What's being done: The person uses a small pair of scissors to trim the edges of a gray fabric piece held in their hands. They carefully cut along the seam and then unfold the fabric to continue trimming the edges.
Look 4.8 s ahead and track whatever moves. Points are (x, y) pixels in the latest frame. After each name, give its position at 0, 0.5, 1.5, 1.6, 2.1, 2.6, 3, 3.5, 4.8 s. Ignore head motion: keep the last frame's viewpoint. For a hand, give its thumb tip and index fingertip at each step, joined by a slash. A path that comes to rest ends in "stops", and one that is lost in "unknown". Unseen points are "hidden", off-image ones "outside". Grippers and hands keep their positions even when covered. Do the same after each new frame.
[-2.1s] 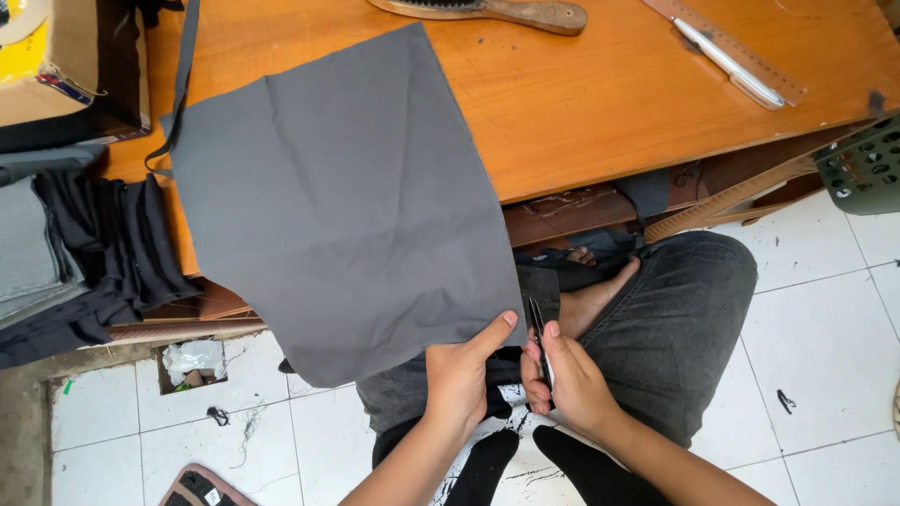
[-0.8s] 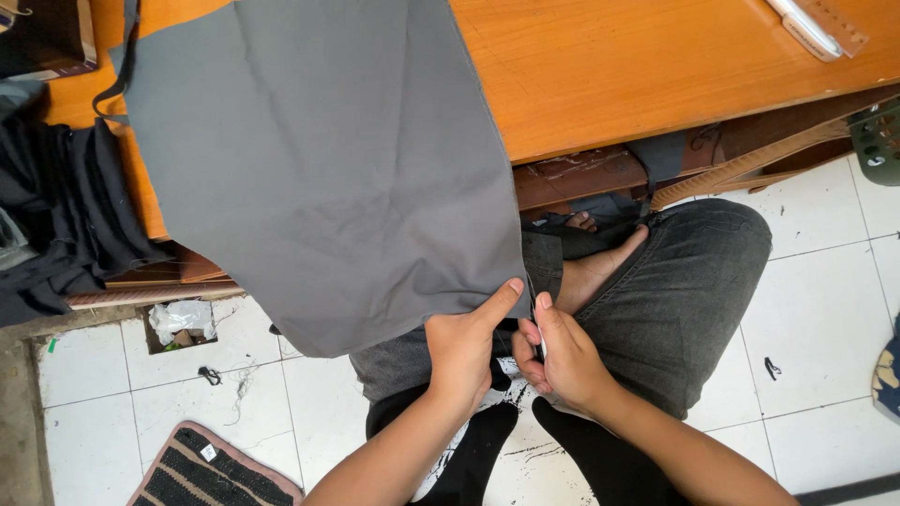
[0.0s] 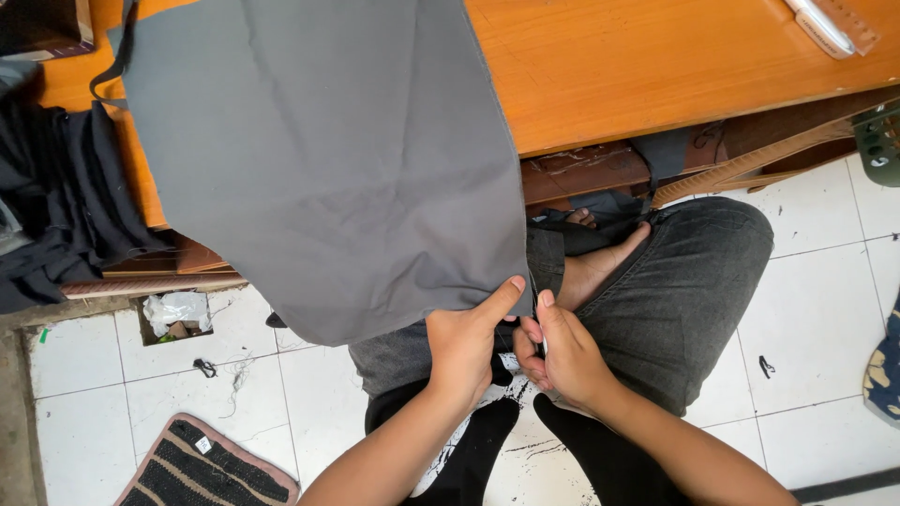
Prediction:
left hand: (529, 279)/(510, 286) (527, 282)/(508, 286) (529, 282)/(508, 287) (527, 280)/(509, 287) (528, 282)/(509, 289) (529, 287)/(511, 292) (532, 281)/(517, 294) (537, 291)/(526, 311) (529, 285)/(519, 300)

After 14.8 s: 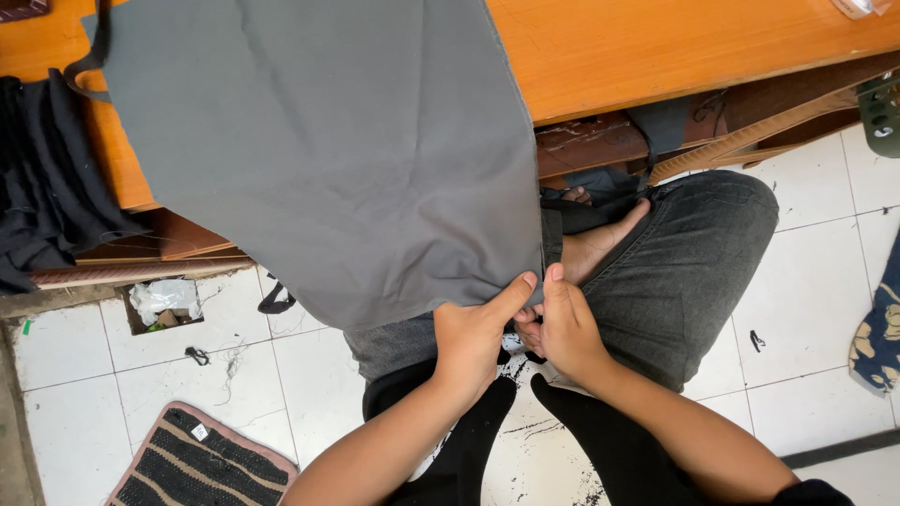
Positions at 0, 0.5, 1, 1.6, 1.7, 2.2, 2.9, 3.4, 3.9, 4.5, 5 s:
small scissors (thread snips): (544, 291) (544, 289) (544, 287) (545, 282) (545, 281) (547, 281) (547, 278) (547, 275) (547, 274) stops
right hand: (559, 268)/(532, 323) (559, 265)/(529, 328) (558, 262)/(528, 326) (558, 254)/(528, 323) (559, 253)/(528, 322) (560, 251)/(527, 323) (563, 248)/(530, 318) (563, 246)/(530, 316) (563, 244)/(533, 311) (566, 242)/(535, 310) (569, 241)/(539, 305)

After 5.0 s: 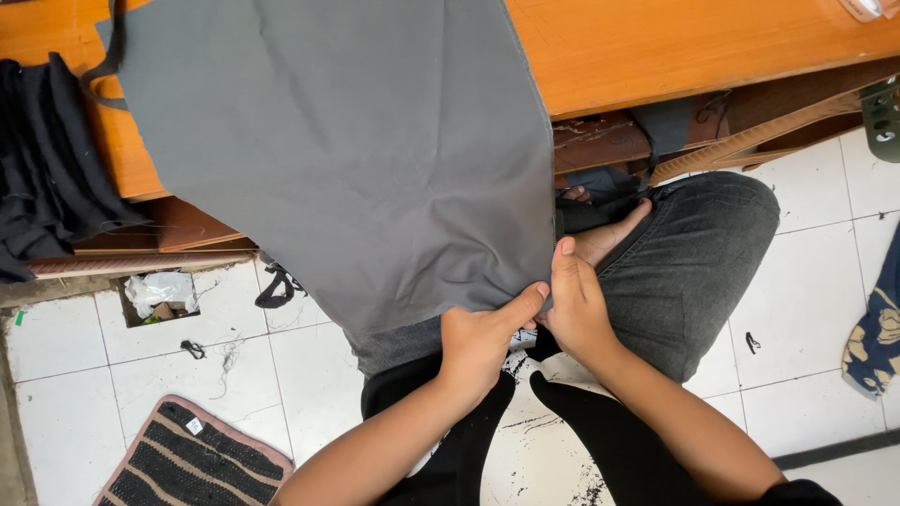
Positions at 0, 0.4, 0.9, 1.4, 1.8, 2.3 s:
small scissors (thread snips): (554, 266) (554, 264) (558, 261) (558, 259) (560, 250) (582, 256)
left hand: (547, 285)/(538, 301) (552, 284)/(537, 297) (551, 287)/(536, 294) (549, 289)/(536, 294) (551, 291)/(535, 294) (540, 281)/(531, 277)
right hand: (574, 239)/(543, 303) (573, 237)/(542, 300) (578, 227)/(541, 289) (582, 234)/(548, 293) (585, 225)/(559, 282) (538, 265)/(567, 280)

